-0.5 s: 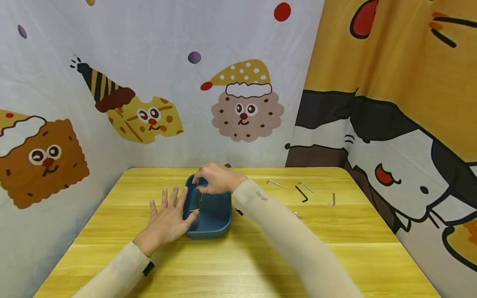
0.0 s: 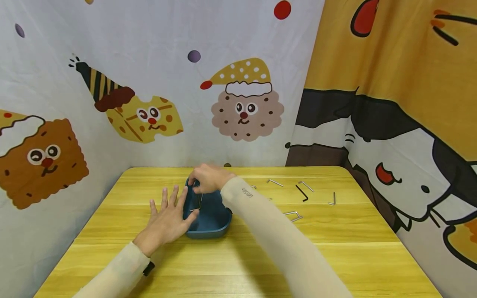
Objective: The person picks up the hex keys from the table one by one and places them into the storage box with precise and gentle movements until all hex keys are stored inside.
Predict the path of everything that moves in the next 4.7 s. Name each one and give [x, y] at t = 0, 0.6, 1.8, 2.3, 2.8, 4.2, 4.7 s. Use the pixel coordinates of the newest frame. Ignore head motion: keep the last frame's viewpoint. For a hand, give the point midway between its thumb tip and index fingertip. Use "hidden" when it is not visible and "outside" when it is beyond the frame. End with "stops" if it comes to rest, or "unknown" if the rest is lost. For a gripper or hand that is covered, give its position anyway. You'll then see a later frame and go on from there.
small silver hex key: [195, 187] [196, 197] stops
right hand: [191, 189] [190, 189] [206, 188] [219, 191] [232, 195] [261, 219] [263, 223]

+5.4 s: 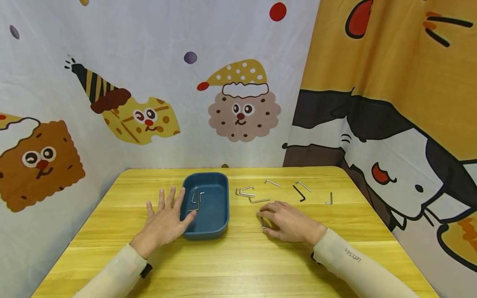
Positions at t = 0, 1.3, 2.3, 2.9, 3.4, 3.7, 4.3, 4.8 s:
silver hex key: [262, 222] [262, 222] [262, 222] [258, 219] [254, 214] [250, 209] [240, 200] [232, 196]
right hand: [261, 223] [261, 223] [262, 225] [258, 221] [252, 215] [249, 210] [239, 201] [231, 197]

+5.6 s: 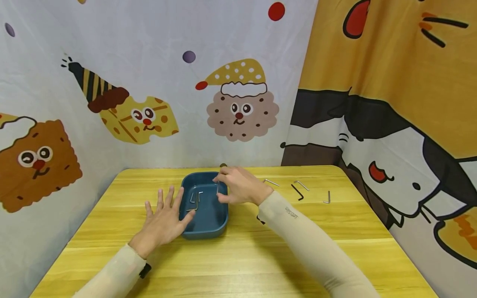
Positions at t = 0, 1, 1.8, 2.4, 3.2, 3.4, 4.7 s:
silver hex key: [218, 188] [199, 183] [198, 187] [206, 198] stops
right hand: [215, 190] [197, 185] [197, 190] [199, 189] [215, 195] [224, 196] [289, 192]

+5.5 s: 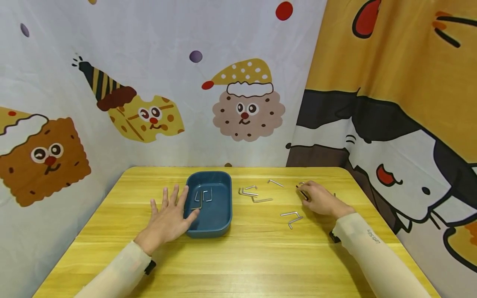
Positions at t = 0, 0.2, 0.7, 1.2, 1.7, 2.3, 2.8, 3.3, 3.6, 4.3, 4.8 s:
black hex key: [303, 195] [302, 196] [299, 196] [298, 195] [298, 195] [297, 197] [294, 197] [289, 198] [282, 199] [265, 199] [253, 201]
right hand: [301, 196] [299, 196] [296, 196] [294, 196] [294, 197] [293, 199] [290, 199] [286, 199] [279, 199] [261, 199] [248, 202]

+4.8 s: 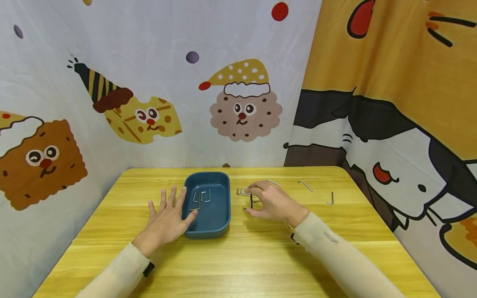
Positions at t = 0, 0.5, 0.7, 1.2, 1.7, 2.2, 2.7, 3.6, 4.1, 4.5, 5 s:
black hex key: [251, 201] [236, 204] [231, 204] [222, 211] [218, 213] [218, 215] stops
right hand: [246, 202] [231, 205] [226, 207] [216, 214] [212, 216] [214, 213] [221, 212] [246, 210] [272, 210] [286, 217] [288, 218]

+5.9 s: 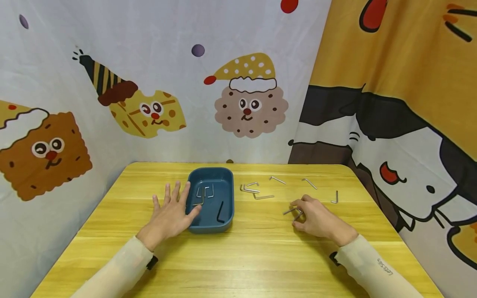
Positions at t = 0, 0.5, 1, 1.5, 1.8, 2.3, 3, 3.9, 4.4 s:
silver hex key: [290, 211] [290, 212] [289, 213] [283, 216] [279, 215] [271, 214] [258, 207] [231, 200] [215, 199]
right hand: [293, 215] [294, 216] [291, 217] [284, 219] [280, 220] [273, 219] [259, 211] [231, 201] [215, 204]

